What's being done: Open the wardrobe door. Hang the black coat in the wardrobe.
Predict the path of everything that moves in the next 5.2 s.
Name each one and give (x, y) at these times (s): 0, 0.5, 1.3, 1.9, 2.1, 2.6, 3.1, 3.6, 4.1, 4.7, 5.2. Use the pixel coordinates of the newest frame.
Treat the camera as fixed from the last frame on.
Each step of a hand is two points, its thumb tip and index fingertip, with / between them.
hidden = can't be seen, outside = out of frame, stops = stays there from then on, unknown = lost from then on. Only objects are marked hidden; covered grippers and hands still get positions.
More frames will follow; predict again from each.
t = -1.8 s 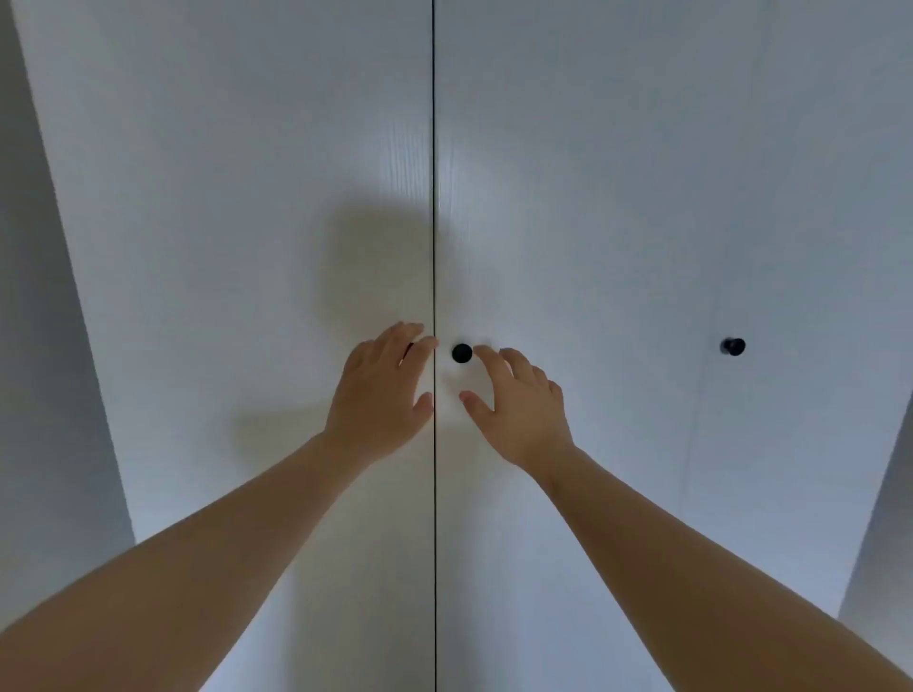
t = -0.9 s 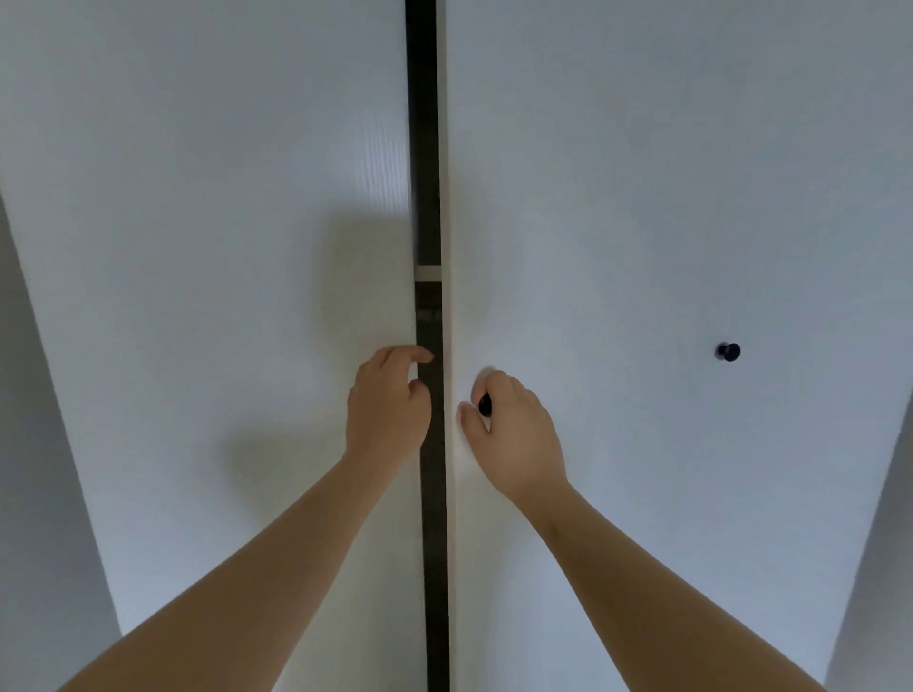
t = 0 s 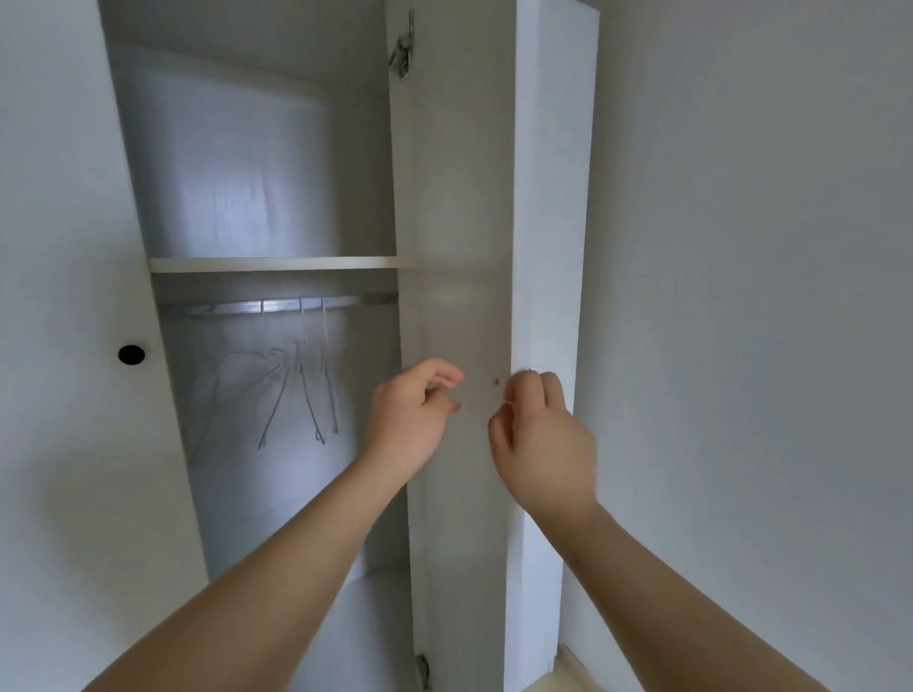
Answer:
white wardrobe door: (464, 350) (531, 337) (531, 337) (531, 337) (531, 337) (531, 337) (531, 337) (531, 337) (531, 337) (531, 337) hidden
white wardrobe door: (71, 357) (71, 357) outside outside outside outside outside hidden hidden hidden hidden
left hand: (428, 390)/(464, 379) (269, 379)/(287, 366) (144, 355)/(141, 350) outside outside outside unknown
right hand: (511, 411)/(511, 406) (351, 400)/(352, 395) (213, 387)/(211, 394) (33, 460)/(28, 458) outside outside unknown

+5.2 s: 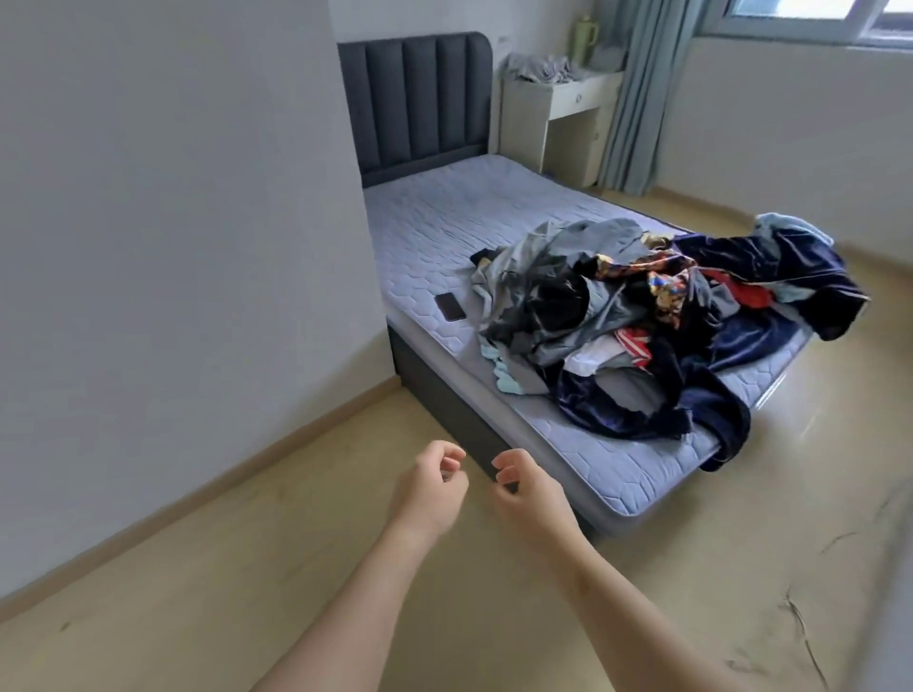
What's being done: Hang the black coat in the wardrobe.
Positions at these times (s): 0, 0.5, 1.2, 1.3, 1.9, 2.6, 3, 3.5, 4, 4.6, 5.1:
black coat: (571, 293) (571, 293) (571, 293) (571, 293) (575, 305) (573, 278) (574, 247) (619, 186) (585, 204) (547, 175) (531, 191)
left hand: (456, 468)/(464, 457) (550, 362)/(559, 357) (592, 309)/(593, 309) (596, 307)/(593, 306) (608, 315)/(607, 315) (570, 200)/(569, 189) (578, 126)/(578, 106) (653, 121)/(625, 71) (622, 62)/(636, 60) outside (543, 62)/(516, 85)
right hand: (496, 481)/(489, 460) (590, 382)/(586, 373) (636, 312)/(630, 312) (643, 316)/(636, 315) (641, 328)/(635, 327) (591, 253)/(600, 231) (604, 184)/(608, 187) (724, 10)/outside (698, 87)/(700, 89) (627, 69)/(620, 69) outside

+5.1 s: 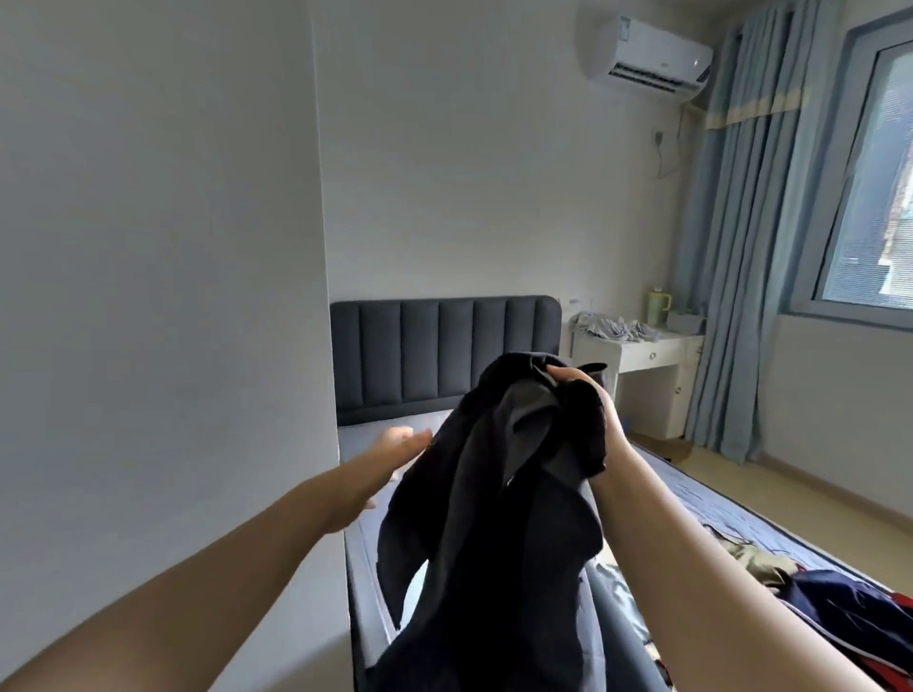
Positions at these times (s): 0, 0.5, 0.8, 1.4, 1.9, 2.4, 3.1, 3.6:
black coat: (492, 535) (372, 565) (322, 607) outside hidden hidden hidden hidden
left hand: (441, 434)/(428, 438) (319, 483)/(342, 482) (268, 426)/(289, 434) outside unknown
right hand: (543, 369)/(537, 381) (450, 385)/(420, 406) (423, 477)/(426, 485) (91, 646)/(60, 671) unknown

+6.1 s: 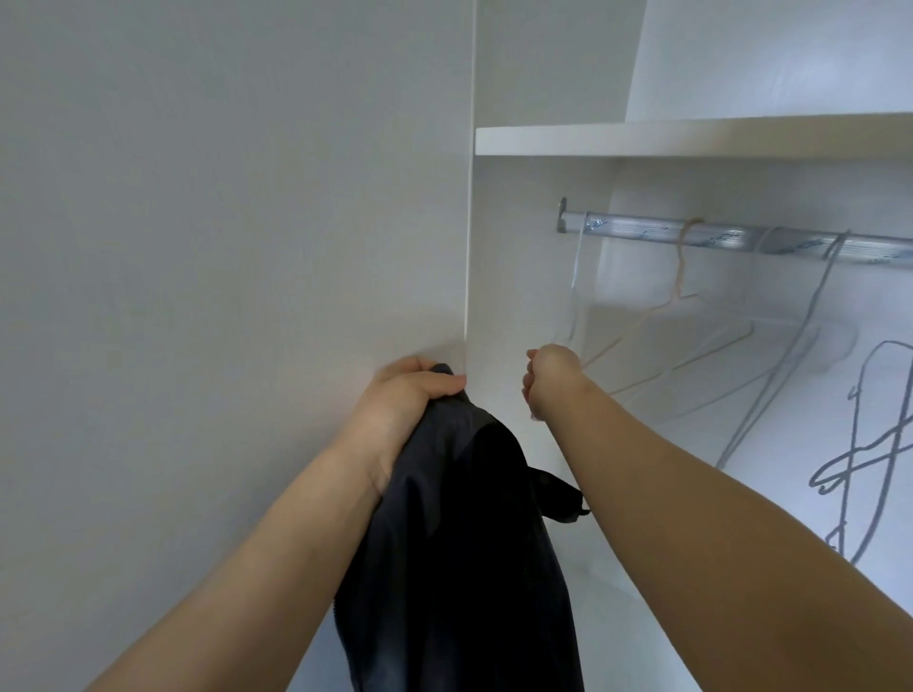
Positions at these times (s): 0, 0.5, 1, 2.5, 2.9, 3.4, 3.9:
black coat: (456, 549) (475, 568) (480, 625) outside outside (630, 676) outside
white wire hanger: hidden hidden (778, 376) outside outside outside (832, 681)
left hand: (468, 381)/(457, 381) (473, 374)/(461, 375) (511, 404)/(492, 397) (737, 461)/(781, 393) (663, 385)/(654, 396) (700, 390)/(694, 394) (786, 502)/(810, 518)

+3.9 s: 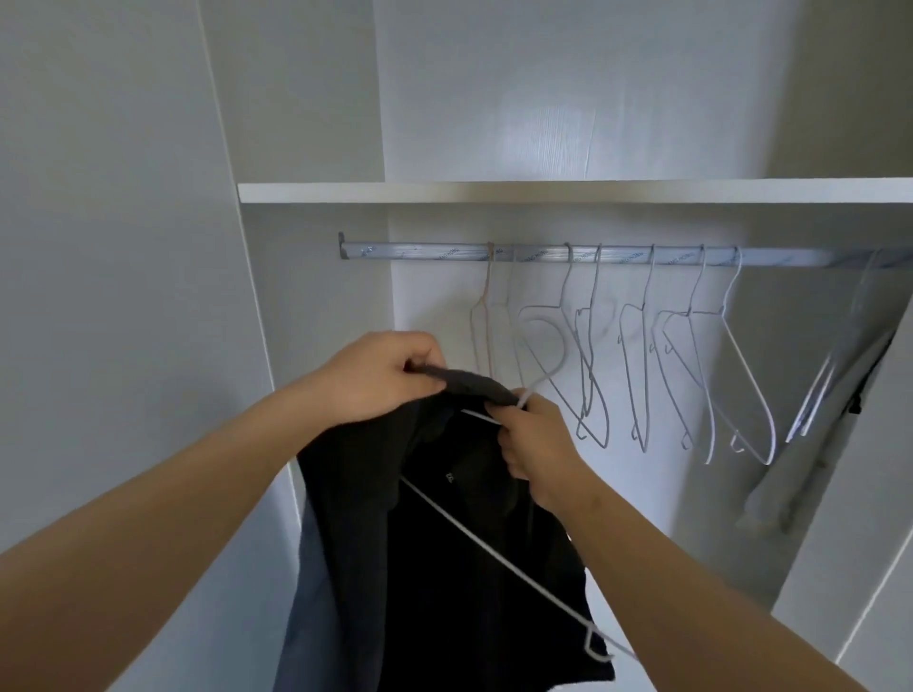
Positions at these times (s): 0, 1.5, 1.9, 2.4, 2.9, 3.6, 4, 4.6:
black coat: (428, 542) (431, 514) (471, 517) (494, 513) (492, 526) (430, 506) (391, 421) (373, 435)
white wire hanger: (492, 471) (465, 417) (481, 411) (508, 377) (512, 383) (400, 327) (375, 246) (337, 263)
left hand: (442, 378)/(445, 379) (369, 339)/(388, 317) (377, 351)/(393, 331) (443, 343)/(448, 311) (457, 387)/(469, 346) (357, 368)/(363, 368) (343, 309)/(352, 304) (326, 338)/(334, 323)
right hand: (489, 406)/(486, 406) (611, 374)/(609, 403) (613, 348)/(625, 371) (544, 392)/(567, 379) (531, 375)/(528, 383) (418, 399)/(406, 398) (390, 304)/(385, 304) (356, 321)/(353, 320)

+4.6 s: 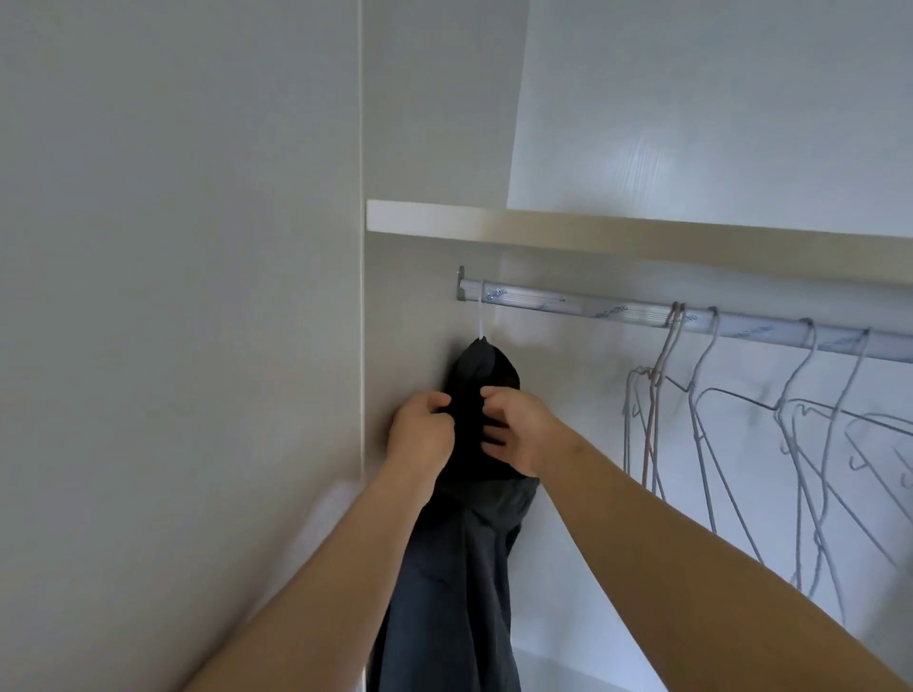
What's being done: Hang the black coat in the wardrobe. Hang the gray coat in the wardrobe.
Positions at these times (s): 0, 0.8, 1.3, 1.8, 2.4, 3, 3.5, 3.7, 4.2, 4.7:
black coat: (464, 535) (454, 587) (454, 587) hidden hidden hidden hidden hidden hidden hidden
white wire hanger: (481, 328) (570, 395) hidden hidden hidden hidden hidden hidden hidden hidden
left hand: (441, 425)/(451, 401) outside unknown
right hand: (483, 402)/(473, 396) outside unknown

